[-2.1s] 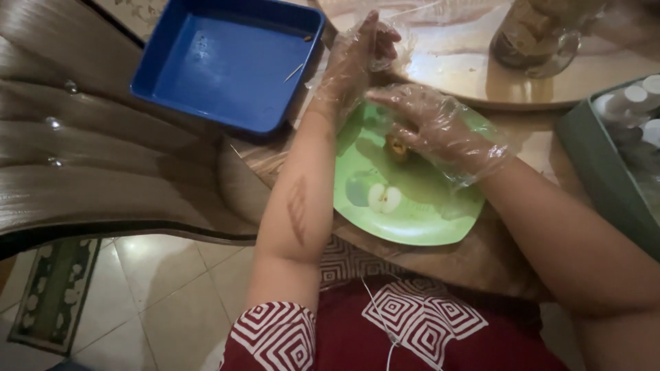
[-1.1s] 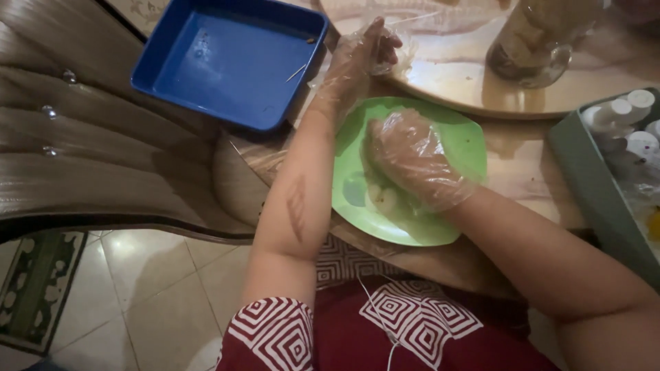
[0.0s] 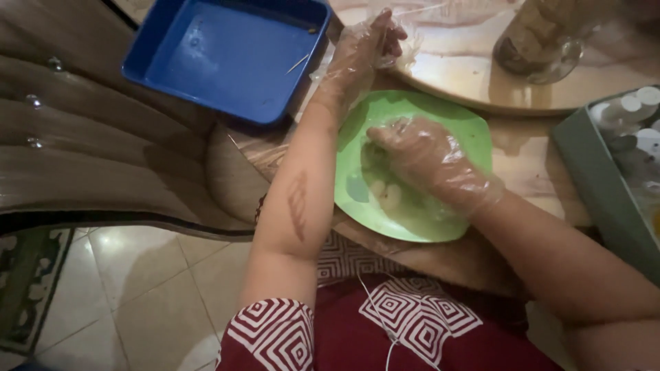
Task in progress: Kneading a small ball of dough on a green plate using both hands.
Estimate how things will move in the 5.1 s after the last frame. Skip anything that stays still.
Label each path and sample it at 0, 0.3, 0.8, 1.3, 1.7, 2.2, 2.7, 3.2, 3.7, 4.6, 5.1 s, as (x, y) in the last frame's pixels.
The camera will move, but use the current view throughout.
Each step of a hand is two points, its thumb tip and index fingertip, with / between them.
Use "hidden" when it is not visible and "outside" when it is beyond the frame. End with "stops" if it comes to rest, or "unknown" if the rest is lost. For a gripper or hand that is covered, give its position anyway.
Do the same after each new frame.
small brown dough ball: hidden hidden hidden (397, 128) (404, 141) (406, 140) (408, 139) (386, 160) (382, 160) hidden hidden
right hand: (368, 128)/(391, 156) (383, 137)/(399, 147) (382, 139)/(398, 148) (377, 135)/(394, 138) (378, 141)/(397, 156) (376, 150)/(396, 154) (381, 133)/(402, 150) (389, 140)/(368, 133) (381, 135)/(369, 120) (379, 170)/(375, 147) (367, 152)/(373, 145)

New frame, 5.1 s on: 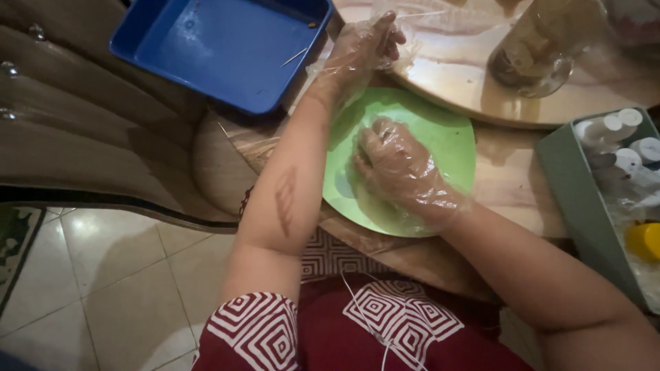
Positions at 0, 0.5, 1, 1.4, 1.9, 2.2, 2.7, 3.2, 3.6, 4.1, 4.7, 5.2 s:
small brown dough ball: hidden hidden hidden (378, 140) (389, 137) (380, 153) hidden hidden hidden (374, 125) (367, 140) (372, 146)
right hand: (360, 153)/(366, 146) (365, 139)/(379, 149) (372, 140)/(384, 143) (371, 139)/(382, 140) (370, 135)/(380, 137) (366, 156)/(386, 118) (373, 160)/(380, 158) (359, 157)/(377, 159) (367, 147)/(383, 156) (366, 131)/(371, 138) (358, 149)/(354, 129) (367, 158)/(379, 155)

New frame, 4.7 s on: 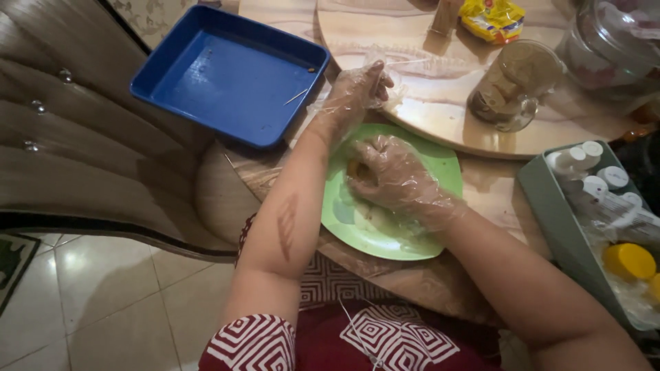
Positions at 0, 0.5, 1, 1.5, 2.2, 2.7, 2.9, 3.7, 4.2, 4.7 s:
small brown dough ball: (361, 170) (366, 176) (370, 178) (368, 165) (362, 182) (365, 182) (368, 181) (380, 180) (378, 182) (366, 183)
right hand: (353, 178)/(349, 160) (362, 186)/(373, 184) (364, 181)/(372, 187) (352, 175)/(369, 169) (358, 177)/(369, 180) (358, 179)/(374, 184) (362, 173)/(377, 182) (374, 165)/(365, 149) (361, 162)/(378, 152) (368, 160)/(362, 164)

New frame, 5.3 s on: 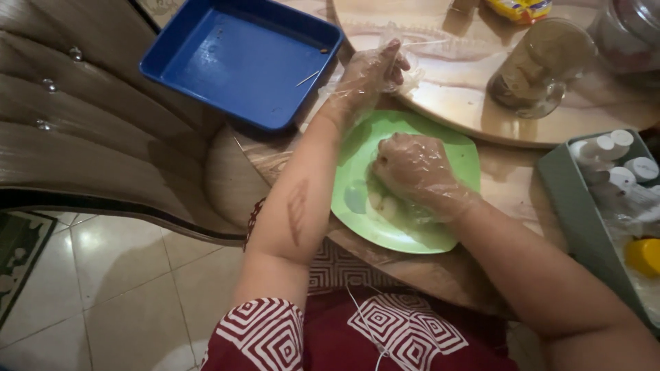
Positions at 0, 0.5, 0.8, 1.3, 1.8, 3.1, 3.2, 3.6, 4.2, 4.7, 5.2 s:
right hand: (378, 158)/(392, 168) (378, 157)/(394, 166) (373, 154)/(389, 155) (383, 154)/(390, 183) (372, 159)/(390, 137) (389, 168)/(392, 176) (387, 166)/(405, 176) (402, 182)/(422, 188) (413, 172)/(410, 169) (372, 178)/(380, 164) (367, 172)/(388, 181)

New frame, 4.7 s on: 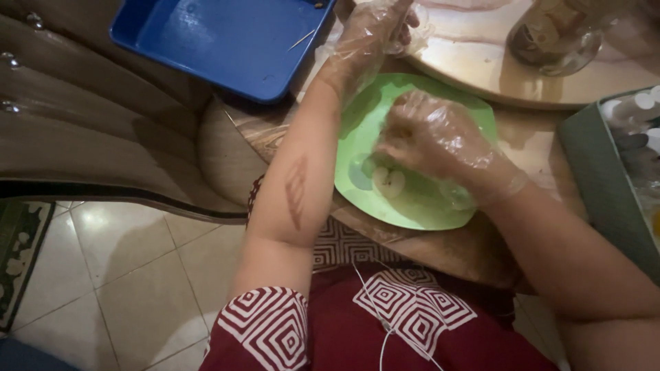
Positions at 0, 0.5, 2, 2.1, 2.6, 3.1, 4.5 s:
right hand: (379, 150)/(388, 134) (372, 144)/(395, 153) (380, 145)/(398, 155) stops

